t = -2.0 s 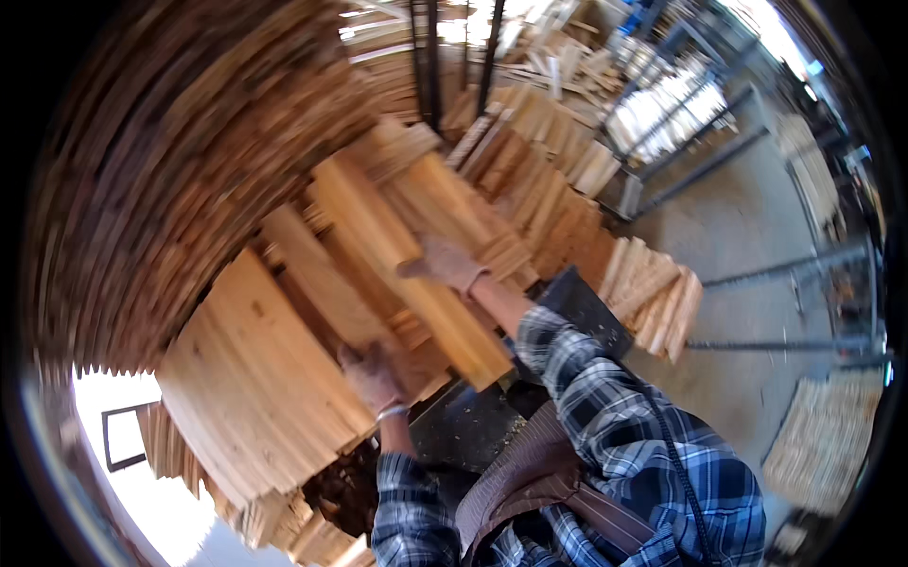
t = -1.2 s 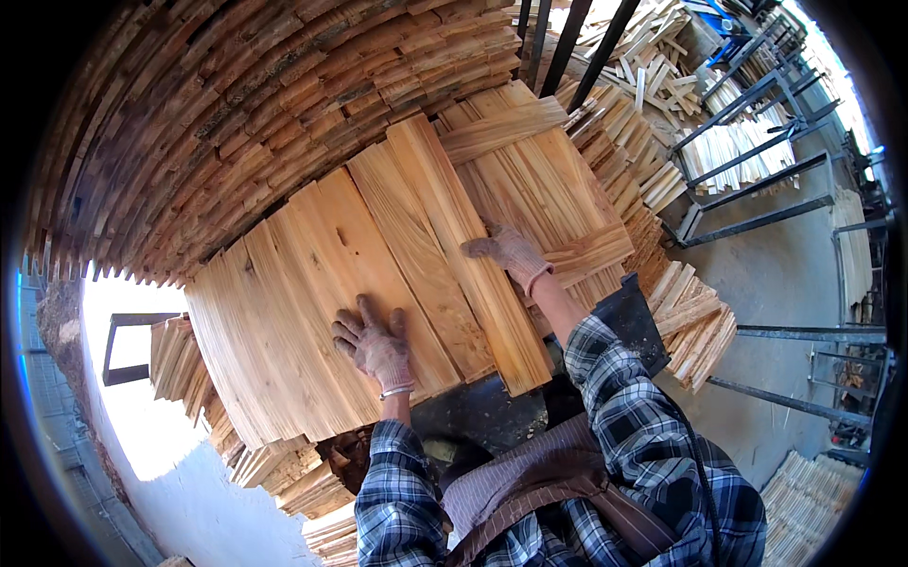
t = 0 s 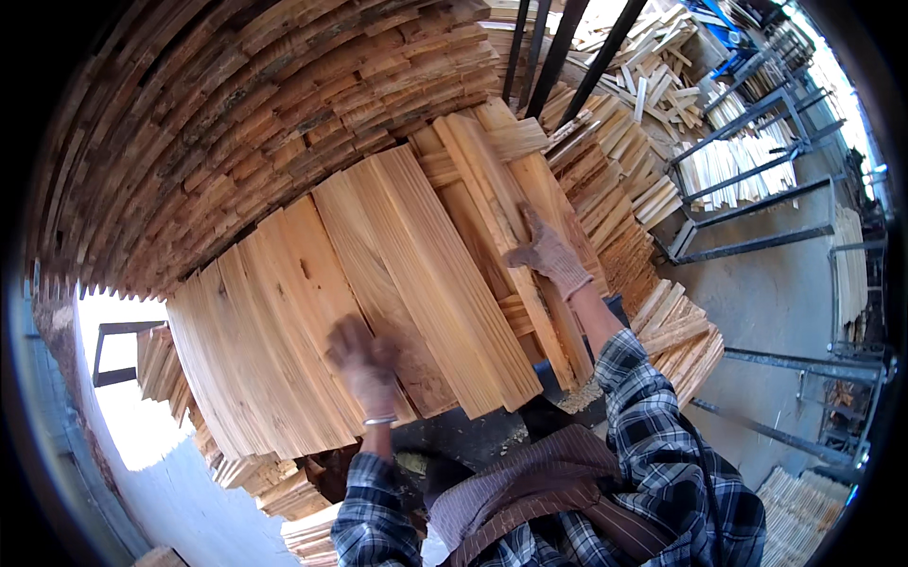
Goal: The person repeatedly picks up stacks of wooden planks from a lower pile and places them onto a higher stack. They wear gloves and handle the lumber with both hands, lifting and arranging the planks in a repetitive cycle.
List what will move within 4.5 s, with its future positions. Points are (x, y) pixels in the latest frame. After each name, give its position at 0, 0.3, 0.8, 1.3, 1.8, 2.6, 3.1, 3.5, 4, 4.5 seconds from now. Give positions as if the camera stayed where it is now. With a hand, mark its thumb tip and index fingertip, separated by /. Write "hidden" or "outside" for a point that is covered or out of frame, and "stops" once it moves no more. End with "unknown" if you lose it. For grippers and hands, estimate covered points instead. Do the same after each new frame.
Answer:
wide wooden plank: (457, 276) (415, 281) stops
narrow striped wooden slat: hidden hidden hidden (440, 443) (430, 421) (391, 413) (363, 471) (268, 411) (272, 414) (263, 427)
narrow wooden slat: (508, 248) (500, 261) (495, 273) (405, 389) (443, 285) (373, 318) (329, 311) (226, 288) stops
left hand: (397, 339)/(365, 314) (467, 305)/(431, 279) (457, 341)/(421, 317) (394, 451)/(404, 428) (389, 432)/(389, 421) (340, 425)/(342, 414) (322, 481)/(327, 458) (272, 451)/(273, 442) (276, 418)/(262, 394) (329, 465)/(295, 458)
right hand: (504, 261)/(525, 204) (494, 274)/(502, 229) (487, 292)/(484, 232) (470, 421)/(412, 366) (481, 325)/(444, 261) (417, 349)/(378, 294) (376, 340)/(329, 291) (240, 309)/(214, 295) (246, 356)/(228, 322) (337, 410)/(298, 400)

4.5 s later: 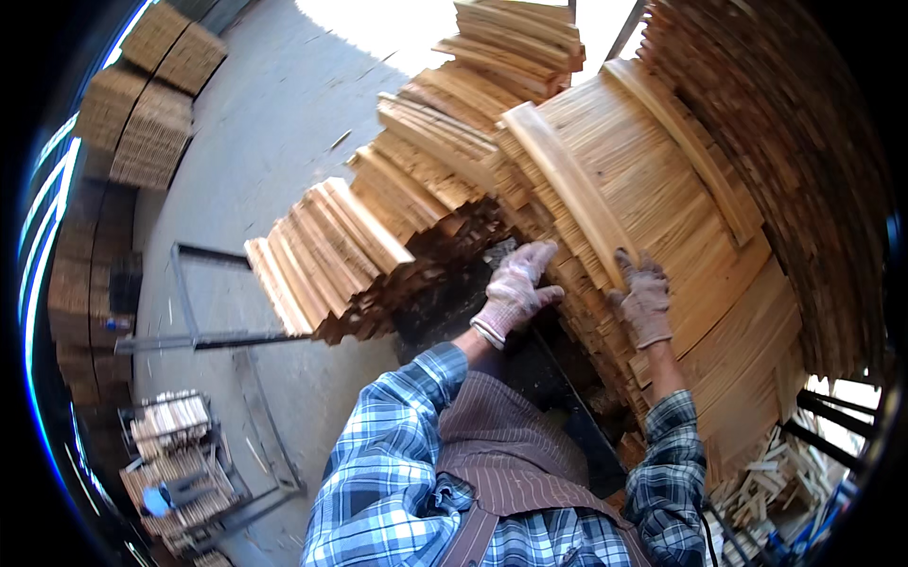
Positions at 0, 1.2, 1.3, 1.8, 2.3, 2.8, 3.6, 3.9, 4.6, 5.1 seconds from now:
bundle of wooden planks: hidden (285, 290) (283, 291) (286, 290) (354, 334) (382, 311) (685, 259) (685, 240) stops
light wooden plank: hidden hidden hidden hidden hidden hidden hidden (721, 341) (739, 397) (743, 420)
left hand: (559, 294)/(550, 246) (291, 314)/(286, 315) (293, 312)/(290, 314) (297, 314)/(297, 317) (362, 360)/(377, 360) (353, 335)/(360, 328) (656, 268)/(641, 241) (653, 267)/(641, 229) (662, 263)/(646, 246) (647, 256)/(641, 244)
right hand: (614, 296)/(622, 253) (328, 326)/(336, 306) (318, 325)/(333, 305) (312, 334)/(320, 316) (360, 327)/(374, 331) (381, 335)/(392, 298) (701, 284)/(692, 282) (732, 347)/(730, 336) (733, 395)/(752, 402) (741, 422)/(752, 419)

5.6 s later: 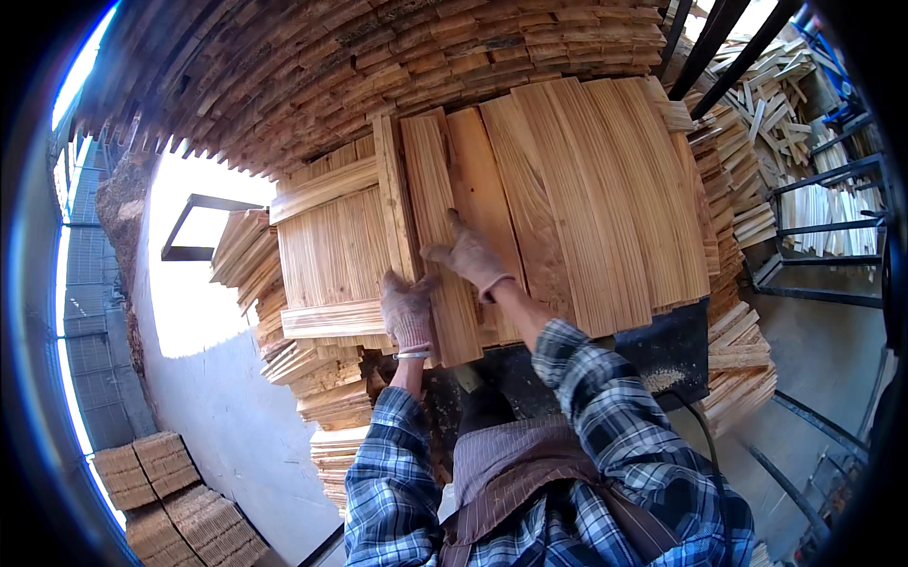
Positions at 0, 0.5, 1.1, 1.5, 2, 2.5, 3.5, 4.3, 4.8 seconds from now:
bundle of wooden planks: (402, 234) (405, 233) (397, 230) (400, 235) (408, 240) (397, 245) (332, 278) (320, 261) (303, 271)
smooth wide wooden plank: (443, 241) (643, 197) (681, 180) (693, 178) (693, 178) (693, 178) (693, 178) (693, 178) hidden
striped wooden plank: hidden hidden hidden hidden (423, 240) (645, 329) (400, 248) (343, 250) (342, 252)
left hand: (432, 282)/(401, 285) (427, 278)/(406, 282) (412, 281)/(395, 285) (404, 288)/(395, 288) (402, 275)/(404, 274) (395, 271)/(399, 278) (331, 279)/(329, 265) (297, 260)/(299, 254) (300, 272)/(297, 278)
right hand: (433, 254)/(469, 212) (656, 202)/(652, 178) (694, 169)/(693, 158) (593, 170)/(611, 149) (389, 246)/(430, 198) (632, 319)/(669, 309) (391, 247)/(413, 203) (339, 247)/(354, 240) (340, 263)/(357, 237)

